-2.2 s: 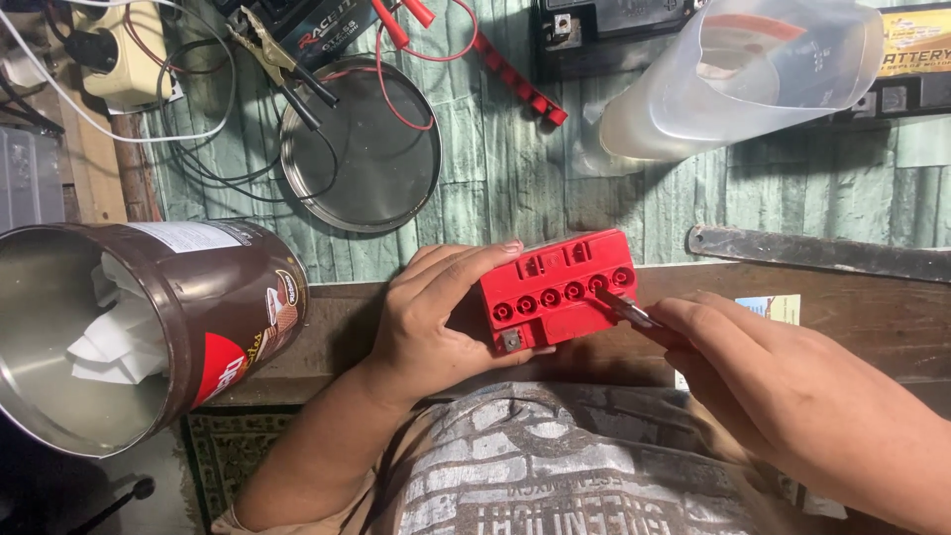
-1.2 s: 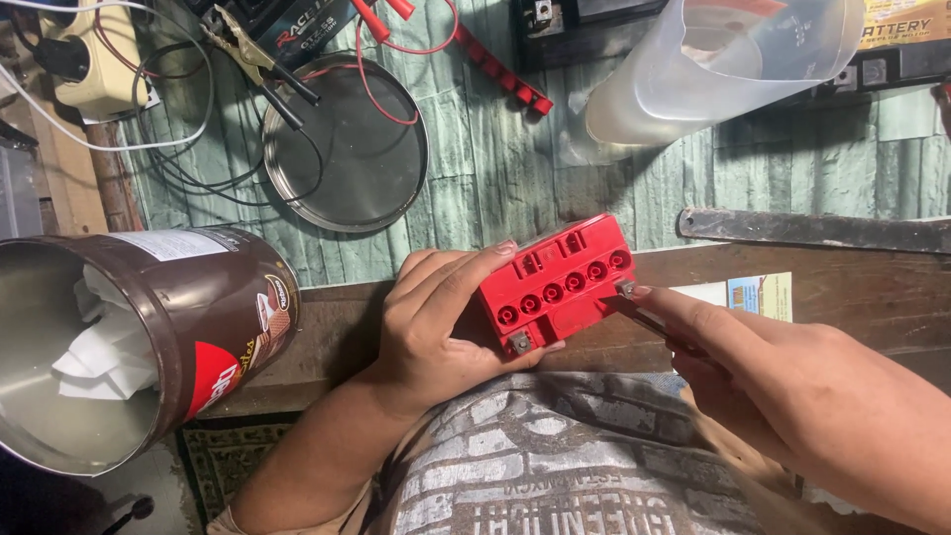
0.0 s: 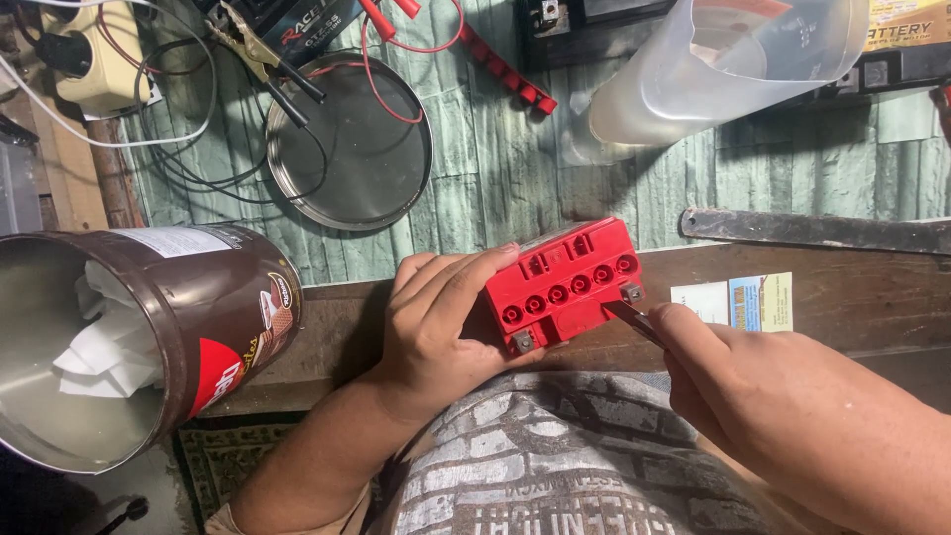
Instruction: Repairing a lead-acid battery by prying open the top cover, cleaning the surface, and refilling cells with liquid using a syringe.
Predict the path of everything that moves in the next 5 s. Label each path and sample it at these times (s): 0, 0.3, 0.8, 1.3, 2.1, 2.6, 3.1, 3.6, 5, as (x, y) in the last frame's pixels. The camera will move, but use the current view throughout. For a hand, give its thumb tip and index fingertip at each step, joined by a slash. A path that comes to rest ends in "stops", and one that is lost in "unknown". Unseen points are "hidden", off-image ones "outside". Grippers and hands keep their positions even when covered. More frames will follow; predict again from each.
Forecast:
red utility knife: (648, 327) (648, 328) (648, 327) (653, 332) (640, 363) (644, 355) (645, 340) (639, 337) (657, 332)
left hand: (567, 349)/(507, 250) (560, 348)/(509, 250) (552, 342)/(503, 249) (555, 348)/(505, 251) (548, 352)/(522, 237) (540, 350)/(526, 243) stops
right hand: (680, 391)/(626, 303) (672, 381)/(648, 322) (649, 348)/(680, 371) (676, 386)/(690, 349) (661, 395)/(634, 327) (658, 381)/(644, 332) (645, 363)/(648, 351) (643, 371)/(662, 348) (668, 374)/(661, 325)

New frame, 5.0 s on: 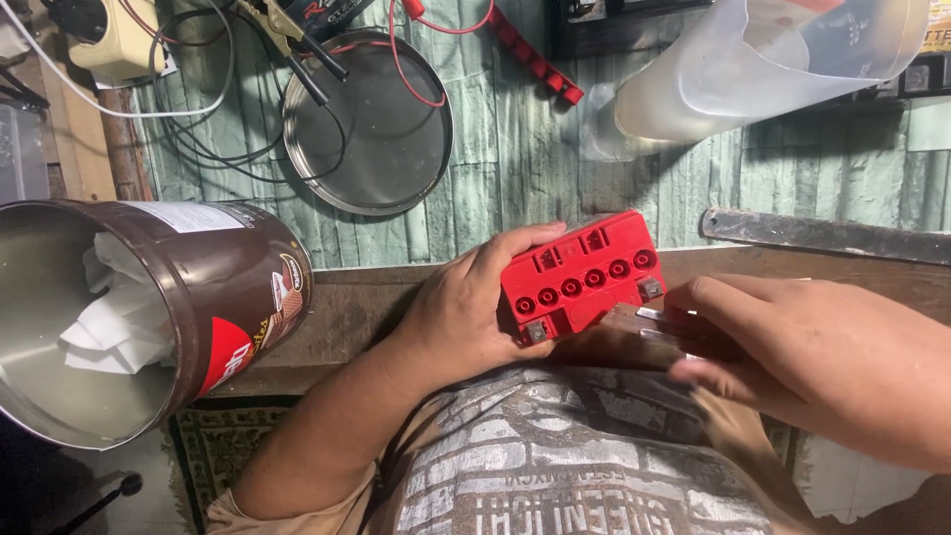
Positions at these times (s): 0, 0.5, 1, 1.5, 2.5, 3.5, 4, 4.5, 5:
red utility knife: (676, 330) (670, 339) (655, 341) (653, 338) (645, 329) (644, 325) (647, 321) (645, 319) (788, 238)
right hand: (685, 372)/(680, 323) (670, 372)/(707, 323) (653, 359)/(702, 340) (653, 360)/(698, 336) (668, 340)/(713, 339) (650, 346)/(698, 315) (654, 333)/(705, 316) (644, 340)/(699, 313) (802, 283)/(772, 239)

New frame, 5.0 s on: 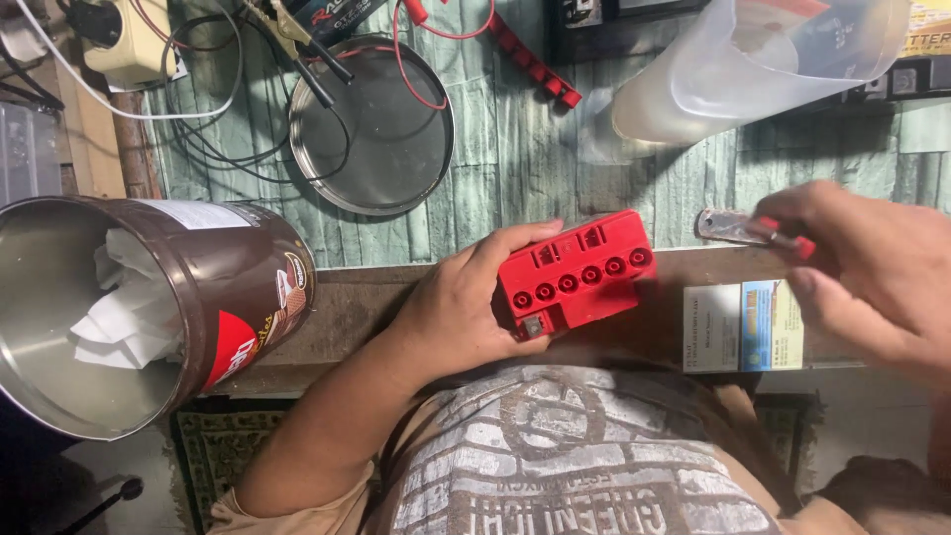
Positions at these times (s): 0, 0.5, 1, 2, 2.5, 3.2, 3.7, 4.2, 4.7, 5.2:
red utility knife: (782, 238) (729, 198) (714, 190) (727, 198) stops
thin white syringe with needle: hidden hidden outside outside outside outside (869, 175) (808, 177) (796, 181) (790, 182)
left hand: (554, 340)/(549, 232) (570, 300)/(599, 289) (581, 306)/(597, 308) (561, 319)/(523, 235) (536, 293)/(520, 234) (663, 229)/(630, 197) (645, 208)/(626, 177) (643, 199)/(606, 188) (646, 205)/(601, 204) (647, 209)/(597, 204)
right hand: (791, 277)/(764, 236) (798, 208)/(800, 175) (822, 209)/(818, 161) outside outside outside (889, 196)/(943, 157) (845, 195)/(898, 159) (823, 198)/(870, 171) (821, 198)/(860, 180)

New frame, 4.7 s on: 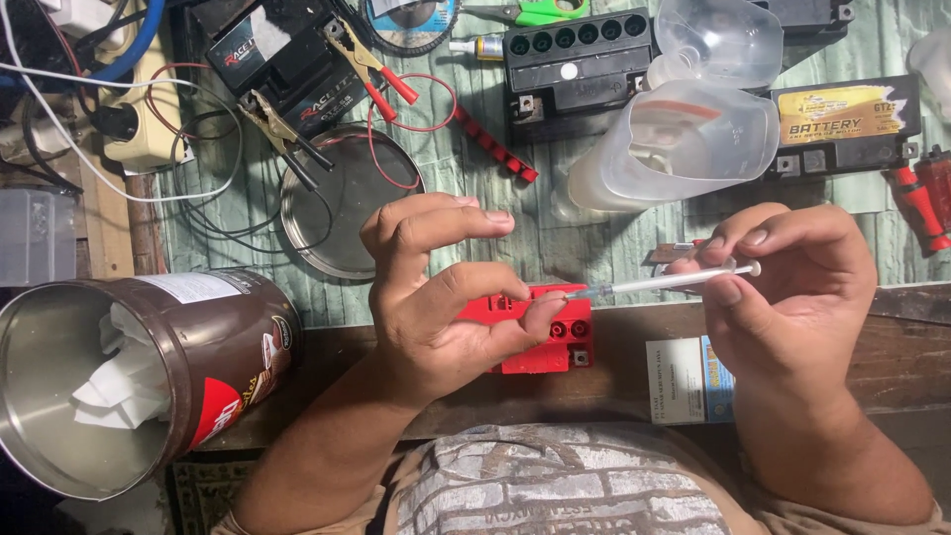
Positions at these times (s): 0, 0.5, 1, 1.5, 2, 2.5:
right hand: (718, 281)/(757, 256) (718, 280)/(751, 263) (715, 280)/(747, 267) stops

